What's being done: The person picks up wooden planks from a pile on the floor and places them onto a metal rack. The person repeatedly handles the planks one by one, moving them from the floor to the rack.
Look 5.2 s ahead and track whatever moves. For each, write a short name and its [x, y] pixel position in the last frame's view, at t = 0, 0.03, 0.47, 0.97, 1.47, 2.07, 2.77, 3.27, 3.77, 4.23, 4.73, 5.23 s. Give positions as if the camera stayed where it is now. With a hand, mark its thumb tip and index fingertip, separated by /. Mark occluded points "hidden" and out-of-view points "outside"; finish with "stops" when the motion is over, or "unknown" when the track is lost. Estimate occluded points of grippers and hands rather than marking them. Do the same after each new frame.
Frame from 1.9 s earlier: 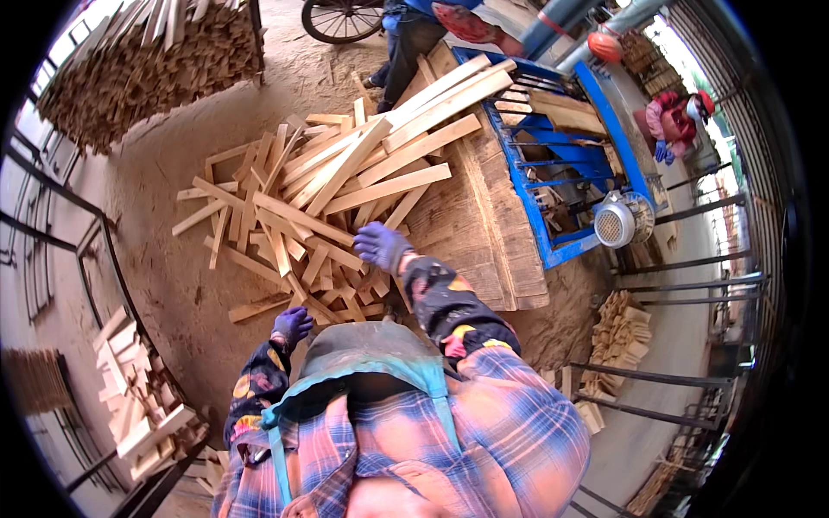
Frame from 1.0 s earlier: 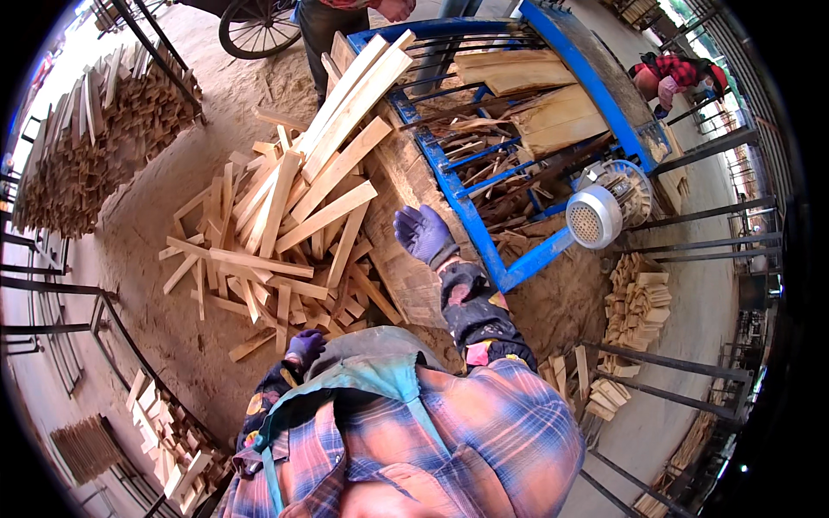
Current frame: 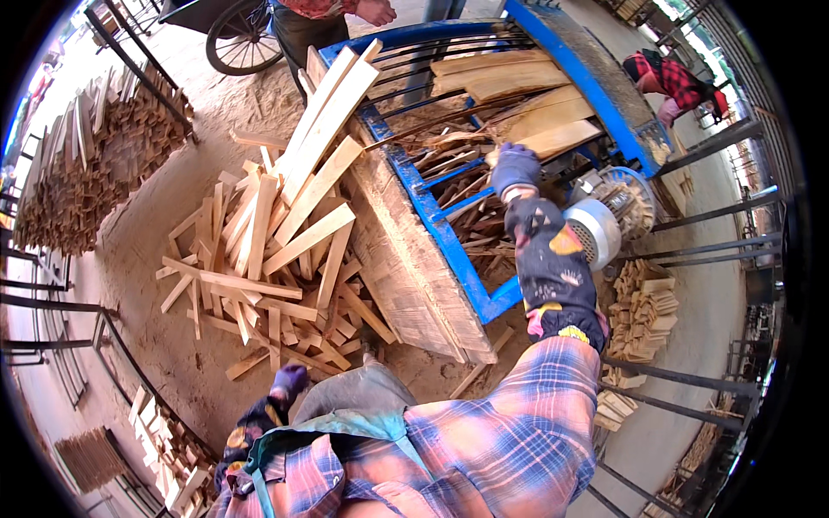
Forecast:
wide pale wooden plank: [551, 140] [549, 148] [432, 223] [341, 288] [337, 268] [405, 279] [297, 331] [235, 471] outside outside hidden hidden
wide tan wooden plank: [538, 115] [538, 115] [538, 115] [538, 118] [556, 115] [458, 226] [291, 316] [230, 464] outside outside hidden hidden
left hand: [305, 367]/[308, 369] [309, 356]/[311, 359] [407, 240]/[414, 253] [315, 348]/[313, 333] [315, 344]/[314, 324] [414, 234]/[423, 244] [318, 362]/[301, 341] [263, 436]/[258, 438] [319, 513]/[321, 514] outside/[411, 516] [260, 476]/[262, 465] [317, 416]/[317, 408]
right hand: [502, 165]/[508, 153] [499, 169]/[503, 159] [358, 308]/[349, 300] [487, 147]/[515, 125] [536, 134]/[543, 131] [413, 306]/[421, 288] [337, 294]/[335, 292] [246, 430]/[258, 425] [278, 490]/[288, 486] [264, 470]/[275, 470] [263, 388]/[266, 397] [343, 169]/[353, 171]

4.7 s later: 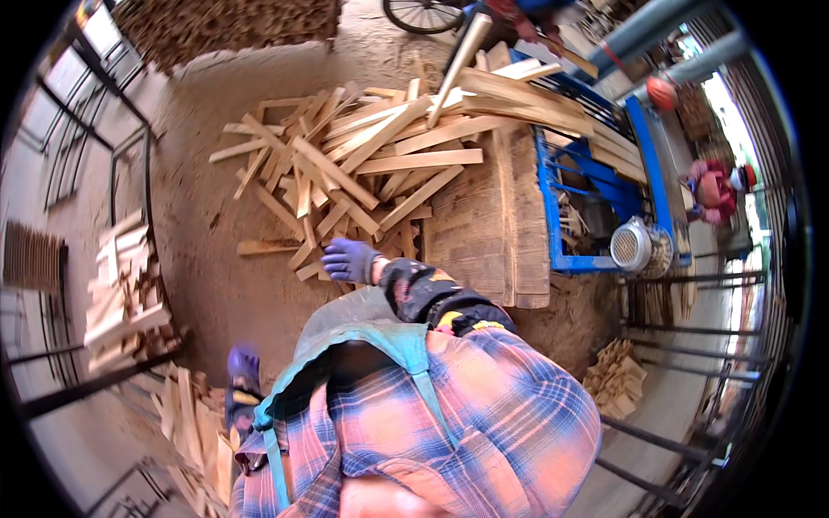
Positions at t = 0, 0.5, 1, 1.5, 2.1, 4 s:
short pale wooden plank: hidden hidden [433, 166] [380, 167] [342, 220] [424, 177]
tan wooden plank: hidden hidden hidden [576, 98] [576, 98] [496, 110]
left hand: [238, 342]/[244, 335] [366, 297]/[365, 292] [359, 282]/[358, 281] [339, 249]/[350, 260] [342, 230]/[352, 233] [417, 176]/[416, 182]
right hand: [334, 241]/[331, 250] [492, 129]/[490, 137] [458, 150]/[464, 151] [385, 173]/[396, 177] [518, 135]/[504, 137] [507, 125]/[486, 126]

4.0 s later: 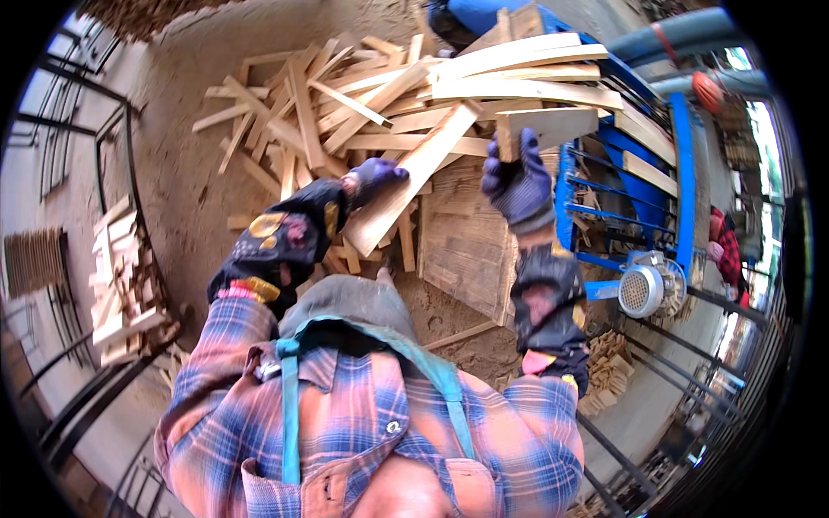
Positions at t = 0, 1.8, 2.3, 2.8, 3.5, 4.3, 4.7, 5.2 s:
long narrow wooden plank: hidden [144, 331] [144, 331] [134, 318] [89, 252] [113, 207] [99, 221] [98, 248]
left hand: [403, 177]/[403, 180] [210, 331]/[215, 330] [186, 294]/[191, 296] [154, 283]/[163, 280] [112, 317]/[113, 320] [119, 266]/[115, 275] [107, 245]/[110, 260] [130, 363]/[139, 372]
right hand: [523, 140]/[493, 137] [279, 298]/[288, 293] [275, 299]/[286, 298] [142, 302]/[150, 287] [105, 219]/[117, 216] [133, 190]/[136, 190] [117, 213]/[120, 205] [126, 267]/[136, 264]

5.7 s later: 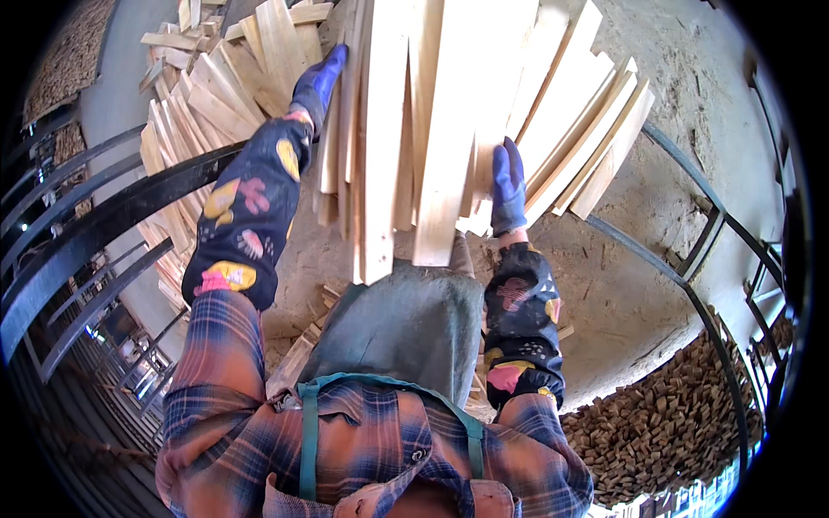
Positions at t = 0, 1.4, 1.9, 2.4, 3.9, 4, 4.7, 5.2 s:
bunch of pale wooden planks: [421, 123] [563, 158] [567, 157] [576, 156] [493, 164] stops
pale wooden plank: hidden hidden hidden hidden [328, 456] [328, 456] [343, 417] [322, 427]
left hand: [341, 49]/[342, 62] [488, 149]/[458, 111] [504, 159]/[470, 121] [536, 173]/[507, 124] [358, 339]/[362, 333] [341, 337]/[345, 331] [282, 374]/[287, 363] [316, 402]/[312, 383]
right hand: [500, 153]/[507, 141] [625, 190]/[624, 187] [563, 262]/[559, 258] [593, 242]/[576, 231] [320, 441]/[329, 429] [321, 445]/[329, 432] [339, 429]/[339, 421] [322, 407]/[324, 407]

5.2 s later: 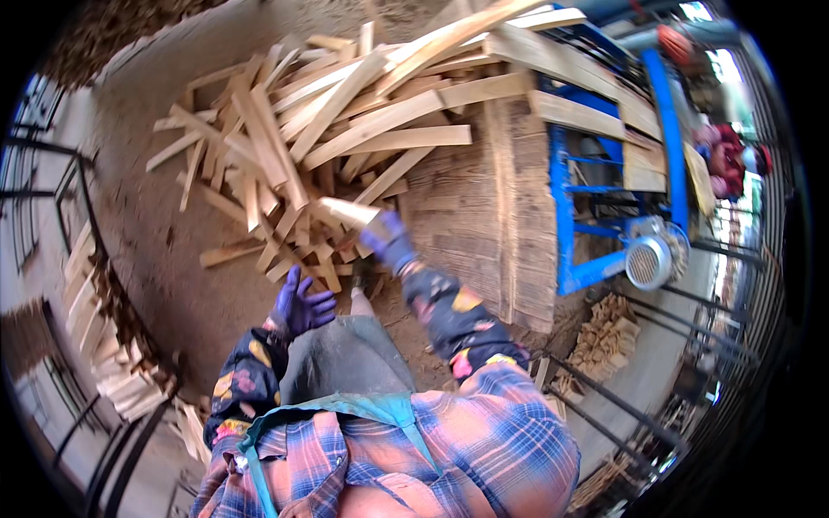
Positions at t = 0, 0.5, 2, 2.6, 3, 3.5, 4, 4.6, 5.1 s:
pale wooden plank: [355, 215] [323, 264] [312, 286] [108, 344] hidden hidden hidden hidden hidden
pair of pale wooden planks: [576, 115] [527, 116] [560, 133] [486, 278] [131, 394] [158, 480] hidden hidden hidden
wide knotted wooden plank: hidden hidden hidden hidden hidden hidden [532, 175] [561, 148] [561, 170]
left hand: [299, 274]/[317, 283] [316, 290]/[327, 297] [309, 305]/[322, 306] [124, 341]/[125, 336] [159, 352]/[178, 332] [176, 446]/[177, 419] [188, 417]/[194, 408] [338, 235]/[342, 227] [504, 131]/[500, 88]
right hand: [362, 230]/[366, 225] [516, 108]/[490, 101] [525, 134]/[547, 119] [357, 209]/[350, 208] [198, 348]/[203, 345] [196, 427]/[208, 399] [224, 359]/[237, 347] [544, 136]/[522, 126] [451, 209]/[444, 203]

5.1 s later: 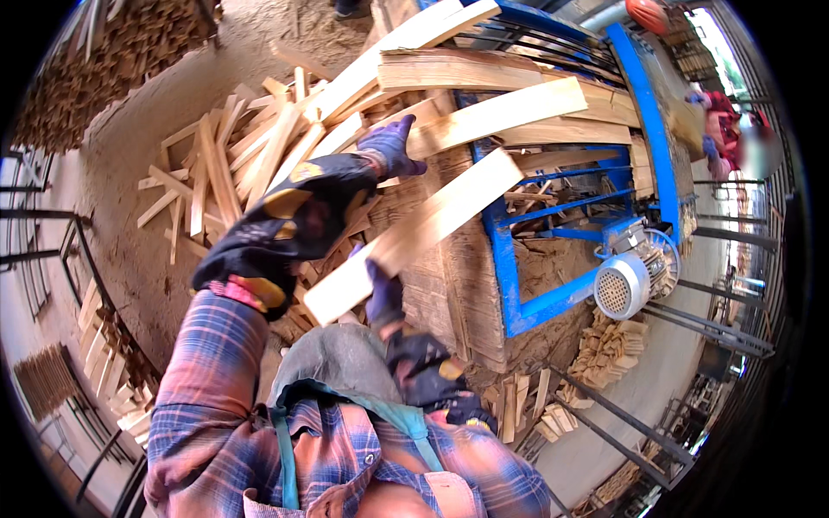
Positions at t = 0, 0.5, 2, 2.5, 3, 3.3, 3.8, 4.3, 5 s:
wide knotted wooden plank: [414, 236] [507, 246] [144, 436] [176, 499] hidden hidden hidden hidden hidden
long pale wooden plank: [492, 117] [524, 91] [119, 446] hidden hidden hidden hidden hidden hidden
wide tan wooden plank: hidden hidden hidden hidden [494, 230] [494, 230] [501, 209] [407, 269] [196, 458]
wide pale wooden plank: hidden hidden hidden hidden [500, 191] [500, 191] [523, 164] [378, 252] [193, 455]
left hand: [419, 165]/[410, 117] [433, 155]/[428, 110] [135, 421]/[139, 426] [201, 450]/[216, 441] [196, 405]/[204, 403] [220, 303]/[225, 294] [465, 173]/[453, 151] [340, 303]/[341, 292] [203, 440]/[211, 429]
right hand: [372, 260]/[373, 251] [435, 254]/[431, 237] [183, 368]/[194, 368] [190, 443]/[196, 438] [244, 312]/[246, 316] [433, 259]/[407, 244] [480, 204]/[463, 190] [386, 260]/[340, 257] [211, 436]/[221, 439]

